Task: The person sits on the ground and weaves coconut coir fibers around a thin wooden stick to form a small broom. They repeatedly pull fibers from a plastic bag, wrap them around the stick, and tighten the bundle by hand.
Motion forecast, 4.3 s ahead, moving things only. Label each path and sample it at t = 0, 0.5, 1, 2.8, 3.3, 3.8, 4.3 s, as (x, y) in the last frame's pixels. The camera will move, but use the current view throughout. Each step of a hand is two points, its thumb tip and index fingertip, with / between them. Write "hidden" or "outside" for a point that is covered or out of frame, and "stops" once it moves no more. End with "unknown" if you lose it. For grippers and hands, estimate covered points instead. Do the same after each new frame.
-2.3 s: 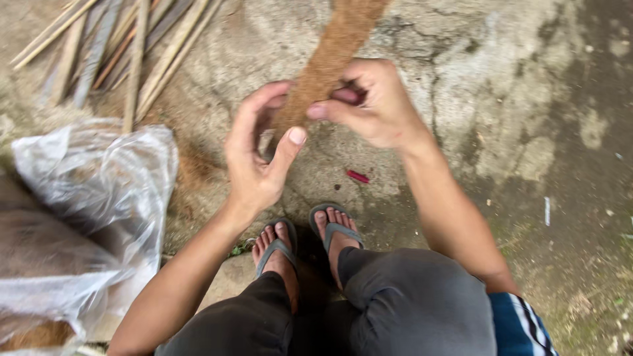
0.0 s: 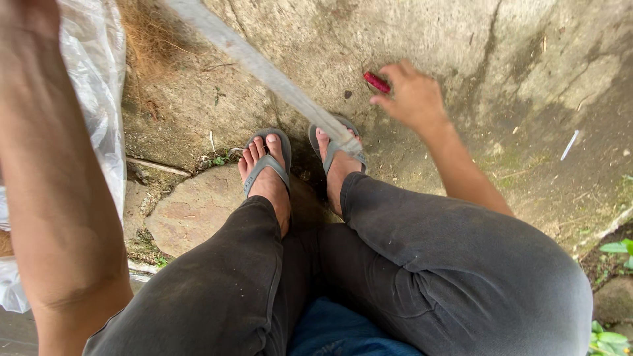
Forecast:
coir-wrapped wooden stick: hidden hidden (322, 56) (306, 48) stops
red thread spool: (377, 82) hidden hidden outside stops
clump of brown coir fibers: (148, 35) (148, 35) (148, 35) (157, 28) (205, 21) outside outside
right hand: (380, 93)/(392, 78) (448, 23)/(447, 6) (347, 10)/(349, 24) unknown

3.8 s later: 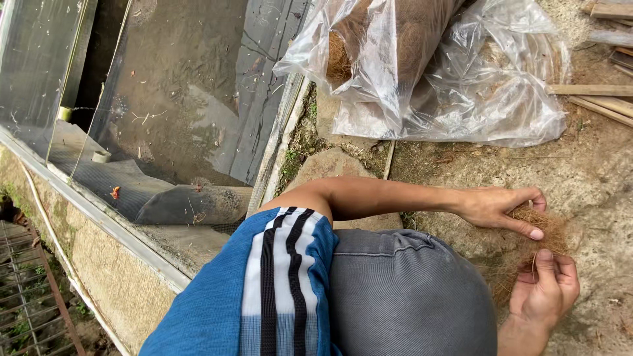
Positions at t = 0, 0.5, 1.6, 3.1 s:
clump of brown coir fibers: (540, 235) (533, 217) (488, 202) (488, 202)
small tuft of coir fibers: hidden hidden (557, 296) (475, 265)
left hand: (540, 240)/(545, 212) (534, 225)/(545, 202) (510, 258)/(525, 247) (467, 260)/(472, 253)
right hand: (549, 249)/(548, 251) (538, 245)/(541, 245) (560, 304)/(572, 304) (493, 283)/(519, 270)

